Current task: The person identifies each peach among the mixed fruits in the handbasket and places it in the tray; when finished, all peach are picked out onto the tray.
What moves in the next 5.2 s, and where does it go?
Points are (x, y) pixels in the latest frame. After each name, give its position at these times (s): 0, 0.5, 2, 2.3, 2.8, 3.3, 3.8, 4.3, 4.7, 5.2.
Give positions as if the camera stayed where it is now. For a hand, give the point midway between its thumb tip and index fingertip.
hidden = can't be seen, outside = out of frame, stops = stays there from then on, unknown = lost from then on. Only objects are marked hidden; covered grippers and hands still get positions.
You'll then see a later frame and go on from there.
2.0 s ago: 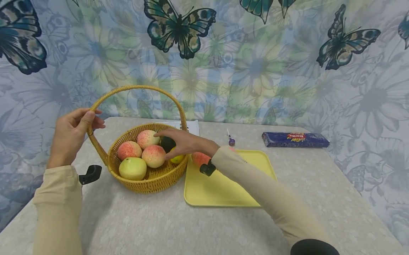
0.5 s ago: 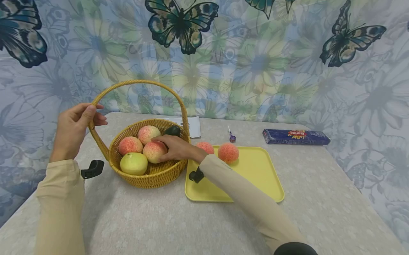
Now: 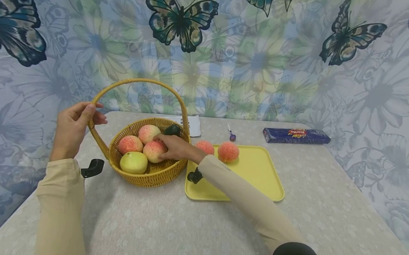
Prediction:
pink and cream peach: (155, 151) (156, 149) (159, 138) (160, 137) (164, 138) (178, 137) (192, 139) (210, 141) (221, 140) (239, 139)
right hand: (150, 148) (151, 143) (155, 132) (156, 131) (160, 132) (175, 131) (189, 134) (205, 137) (217, 136) (235, 136)

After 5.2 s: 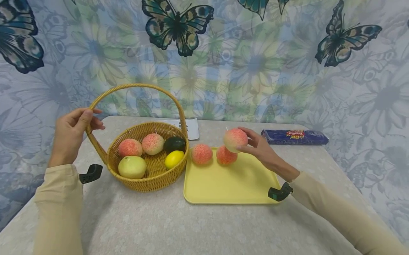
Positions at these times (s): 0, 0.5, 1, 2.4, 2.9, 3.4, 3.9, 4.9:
pink and cream peach: (236, 140) (247, 142) (252, 146) (255, 156) stops
right hand: (232, 137) (243, 140) (248, 143) (250, 153) (249, 152) (250, 149) (243, 135) (172, 139)

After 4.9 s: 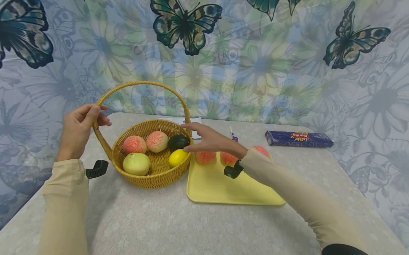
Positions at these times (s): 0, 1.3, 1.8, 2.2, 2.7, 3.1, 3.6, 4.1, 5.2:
right hand: (177, 137) (153, 131) (153, 132) (151, 136) (152, 136) (153, 142) stops

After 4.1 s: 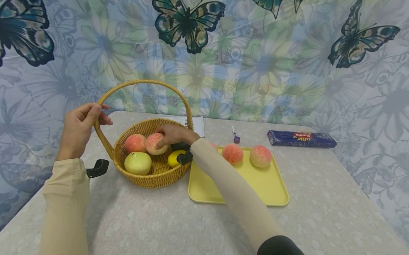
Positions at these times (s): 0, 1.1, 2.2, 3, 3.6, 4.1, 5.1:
pink and cream speckled peach: (157, 144) (160, 146) (182, 145) (203, 155) (209, 164) (209, 170) (207, 173)
right hand: (150, 140) (153, 141) (177, 140) (198, 150) (204, 160) (203, 167) (200, 170)

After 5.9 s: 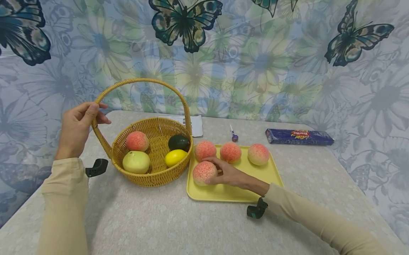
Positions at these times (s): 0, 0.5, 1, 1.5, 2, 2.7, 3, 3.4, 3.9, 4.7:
right hand: (199, 170) (199, 169) (197, 160) (180, 145) (156, 139) (141, 136) (138, 131) (135, 129) (133, 129) (134, 136)

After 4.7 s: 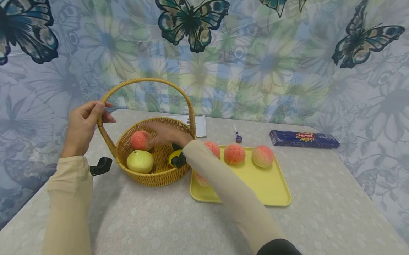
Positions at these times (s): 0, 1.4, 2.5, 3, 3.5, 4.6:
reddish pink peach: (141, 141) (154, 145) (156, 144) (161, 146) (165, 142) (177, 145)
right hand: (138, 135) (147, 142) (147, 141) (151, 146) (155, 138) (170, 140)

